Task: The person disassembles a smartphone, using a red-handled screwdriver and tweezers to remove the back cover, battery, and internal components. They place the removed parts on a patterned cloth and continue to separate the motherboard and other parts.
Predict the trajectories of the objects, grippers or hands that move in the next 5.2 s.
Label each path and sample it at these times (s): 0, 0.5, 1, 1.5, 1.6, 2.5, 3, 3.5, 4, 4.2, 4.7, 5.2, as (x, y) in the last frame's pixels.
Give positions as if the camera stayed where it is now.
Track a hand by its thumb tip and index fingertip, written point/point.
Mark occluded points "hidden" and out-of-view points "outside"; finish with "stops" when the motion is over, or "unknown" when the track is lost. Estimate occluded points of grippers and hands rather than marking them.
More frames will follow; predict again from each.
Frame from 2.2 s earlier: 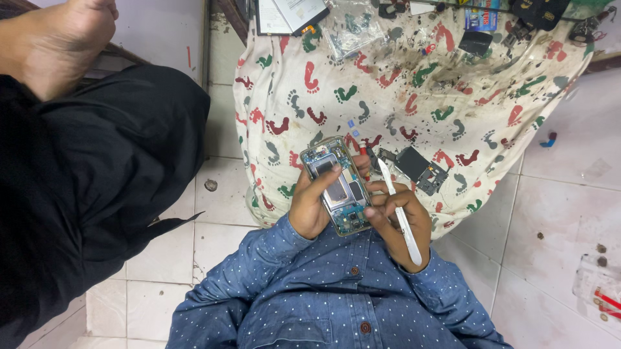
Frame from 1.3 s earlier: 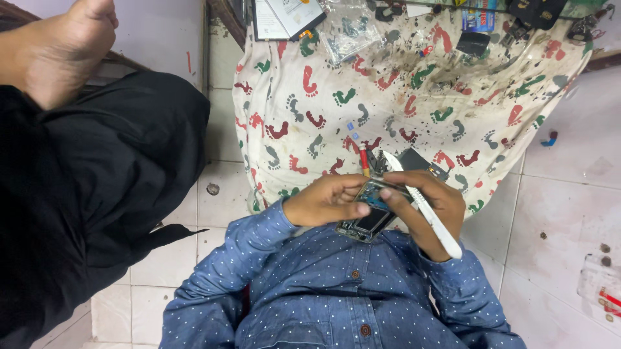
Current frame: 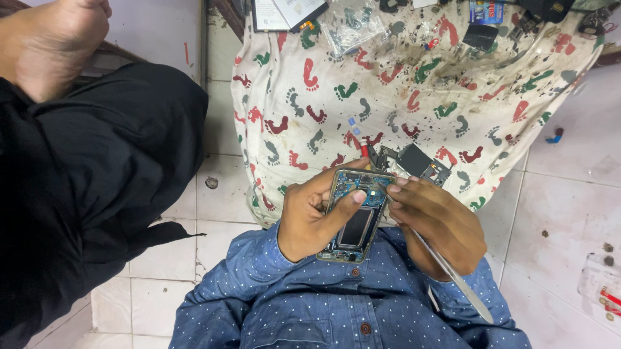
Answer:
opened smartphone chassis: (355, 215) (356, 206) (354, 207) (353, 208) (353, 207) (360, 204) (361, 207) (345, 210) (341, 207) (344, 207) (343, 207) (343, 201)
metal scalpel: (446, 269) (433, 262) (453, 236) (450, 240) (450, 240) (468, 222) (490, 238) (456, 208) (453, 217) (444, 213) (438, 217) (420, 211)
blue phone motherboard: (359, 191) (359, 187) (359, 187) (359, 187) (359, 187) (363, 195) (366, 193) (354, 190) (353, 186) (354, 186) (353, 186) (352, 180)
left hand: (359, 195)/(363, 162) (363, 193)/(361, 157) (362, 193)/(364, 166) (361, 194)/(364, 167) (362, 194)/(364, 167) (369, 204)/(370, 175) (367, 201)/(371, 177) (356, 192)/(361, 184) (353, 189)/(355, 182) (357, 189)/(356, 179) (358, 190)/(359, 176) (357, 182)/(356, 171)
right hand: (389, 208)/(396, 203) (390, 204)/(386, 195) (396, 200)/(398, 193) (395, 201)/(398, 193) (394, 201)/(397, 192) (404, 204)/(407, 196) (413, 202)/(421, 199) (403, 191)/(398, 182) (402, 192)/(398, 183) (394, 188)/(389, 180) (391, 189)/(386, 179) (383, 179)/(382, 173)

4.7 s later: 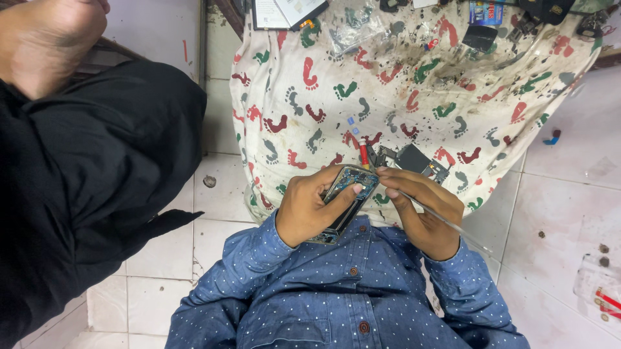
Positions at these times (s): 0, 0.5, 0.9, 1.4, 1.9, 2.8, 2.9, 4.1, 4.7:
opened smartphone chassis: (343, 205) (343, 199) (342, 196) (335, 194) (326, 194) (328, 191) (336, 186) (353, 196) (351, 195)
metal scalpel: (437, 215) (419, 210) (404, 185) (443, 155) (364, 171) (395, 156) (413, 144) (400, 221) (397, 217)
blue phone motherboard: (352, 184) (351, 178) (353, 173) (350, 176) (350, 185) (349, 182) (354, 171) (349, 168) (347, 167)
left hand: (357, 188)/(358, 174) (357, 180)/(355, 169) (357, 173)/(358, 165) (353, 176)/(358, 172) (346, 192)/(357, 181) (350, 187)/(357, 175) (356, 174)/(360, 169) (353, 176)/(346, 143) (350, 175)/(343, 143)
right hand: (390, 187)/(386, 177) (383, 178)/(381, 171) (386, 166)/(381, 161) (415, 164)/(405, 160) (373, 195)/(369, 187) (398, 175)/(399, 169) (408, 160)/(412, 158) (377, 201)/(383, 189) (379, 205)/(382, 192)

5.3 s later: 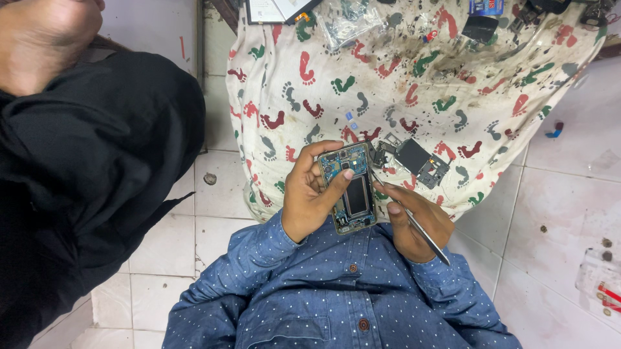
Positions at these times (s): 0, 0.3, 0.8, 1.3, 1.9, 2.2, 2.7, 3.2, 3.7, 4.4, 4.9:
opened smartphone chassis: (348, 189) (346, 189) (343, 200) (337, 206) (337, 206) (337, 206) (339, 208) (342, 210) (348, 212) stops
metal scalpel: (408, 214) (412, 208) (413, 203) (414, 214) (398, 234) (399, 237) (404, 232) (418, 217) (422, 206) (432, 200) (408, 204)
blue phone motherboard: (343, 165) (341, 165) (339, 177) (337, 183) (337, 182) (338, 184) (341, 186) (344, 190) (352, 192) (357, 189) (358, 190)
left hand: (347, 175)/(339, 145) (346, 174)/(338, 144) (359, 190)/(339, 146) (355, 193)/(346, 161) (354, 193)/(341, 161) (354, 193)/(341, 163) (355, 197)/(344, 165) (360, 204)/(351, 170) (372, 208)/(360, 175) (359, 207)/(365, 175) (338, 187)/(357, 166)
right hand: (392, 201)/(392, 187) (398, 197)/(393, 186) (402, 200)/(386, 188) (393, 206)/(385, 195) (374, 215)/(378, 204) (376, 220)/(379, 211) (381, 217)/(382, 203) (407, 211)/(390, 198) (409, 209)/(394, 196) (411, 202)/(414, 190) (385, 194)/(392, 196)

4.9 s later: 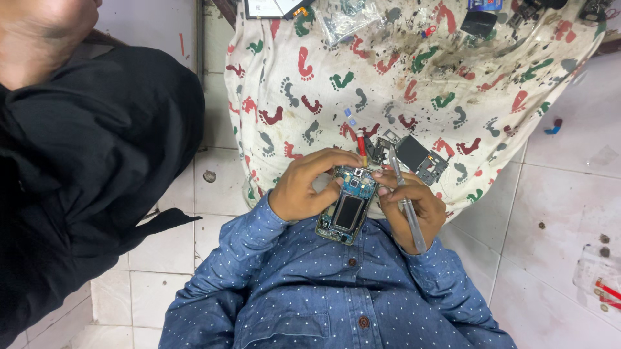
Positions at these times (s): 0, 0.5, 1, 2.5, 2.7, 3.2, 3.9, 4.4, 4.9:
metal scalpel: (407, 201) (403, 199) (399, 194) (400, 191) (393, 192) (387, 192) (387, 191) (397, 192) (405, 190)
blue phone motherboard: (356, 187) (353, 187) (351, 184) (351, 181) (350, 180) (347, 179) (346, 179) (351, 179) (357, 186)
small black camera module: hidden hidden hidden hidden hidden (336, 159) (331, 116) stops
left hand: (336, 183)/(354, 162) (335, 181)/(343, 168) (322, 175)/(339, 163) (338, 174)/(338, 162) (336, 169)/(335, 161) (326, 164)/(330, 156) (316, 110)/(318, 106) (326, 138)/(369, 147) (343, 154)/(365, 159)
right hand: (383, 191)/(391, 193) (380, 193)/(385, 194) (377, 189)/(382, 189) (375, 191)/(383, 187) (358, 200)/(380, 186) (357, 196)/(376, 185) (356, 195)/(377, 184) (362, 196)/(384, 184) (367, 206)/(394, 185)

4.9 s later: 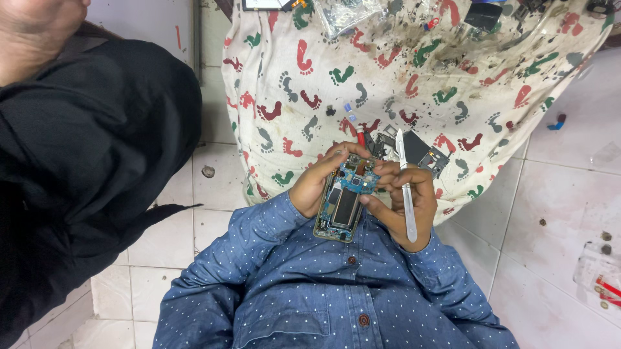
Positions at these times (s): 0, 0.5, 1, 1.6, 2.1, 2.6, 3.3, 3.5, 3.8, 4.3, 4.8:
opened smartphone chassis: (343, 201) (354, 197) (357, 199) (360, 200) (316, 163) (306, 162) stops
metal scalpel: (406, 185) (425, 185) (426, 188) (439, 192) (462, 184) (437, 182) (411, 198) (419, 198) (401, 194) (390, 195) (380, 201)
blue phone motherboard: (357, 181) (376, 180) (378, 183) (387, 184) (411, 167) (387, 170) (374, 178) (365, 174) (364, 170) (367, 165) (367, 165)
left hand: (343, 149)/(365, 154) (334, 217)/(355, 167) (328, 226)/(348, 168) (332, 220)/(352, 172) (297, 189)/(303, 144) (306, 192)/(301, 155) (375, 209)/(377, 153) (342, 162)/(389, 181) (338, 166)/(382, 167) (354, 182)/(366, 139) (357, 187)/(364, 138)
right hand: (368, 201)/(395, 180) (391, 188)/(414, 178) (397, 190)/(415, 182) (409, 189)/(431, 189) (432, 176)/(456, 175) (406, 179)/(428, 173) (381, 202)/(402, 197) (388, 195)/(408, 195) (370, 184)/(391, 192) (365, 184)/(384, 190) (359, 191)/(374, 194)

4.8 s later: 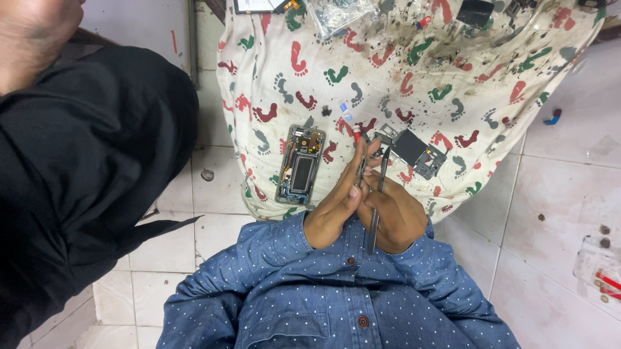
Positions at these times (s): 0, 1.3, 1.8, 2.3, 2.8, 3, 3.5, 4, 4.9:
metal scalpel: (377, 201) (382, 189) (401, 191) (398, 205) (393, 209) (393, 210) (395, 217) (396, 217) (402, 207)
blue phone motherboard: (364, 166) (364, 174) (359, 178) (363, 186) (362, 189) (362, 190) (365, 192) (365, 193) (368, 188)
left hand: (353, 188)/(360, 139) (350, 175)/(371, 157) (344, 173)/(356, 170) (355, 186)/(364, 179) (355, 189)/(361, 184) (356, 190)/(363, 184) (358, 192)/(365, 188) (358, 194)/(366, 188) (361, 197)/(368, 187)
right hand: (356, 192)/(371, 194) (364, 185)/(379, 187) (372, 183)/(395, 187) (376, 193)/(394, 205) (374, 196)/(391, 212) (375, 195)/(391, 213) (377, 198)/(393, 217) (378, 199)/(394, 219) (383, 191)/(400, 210)

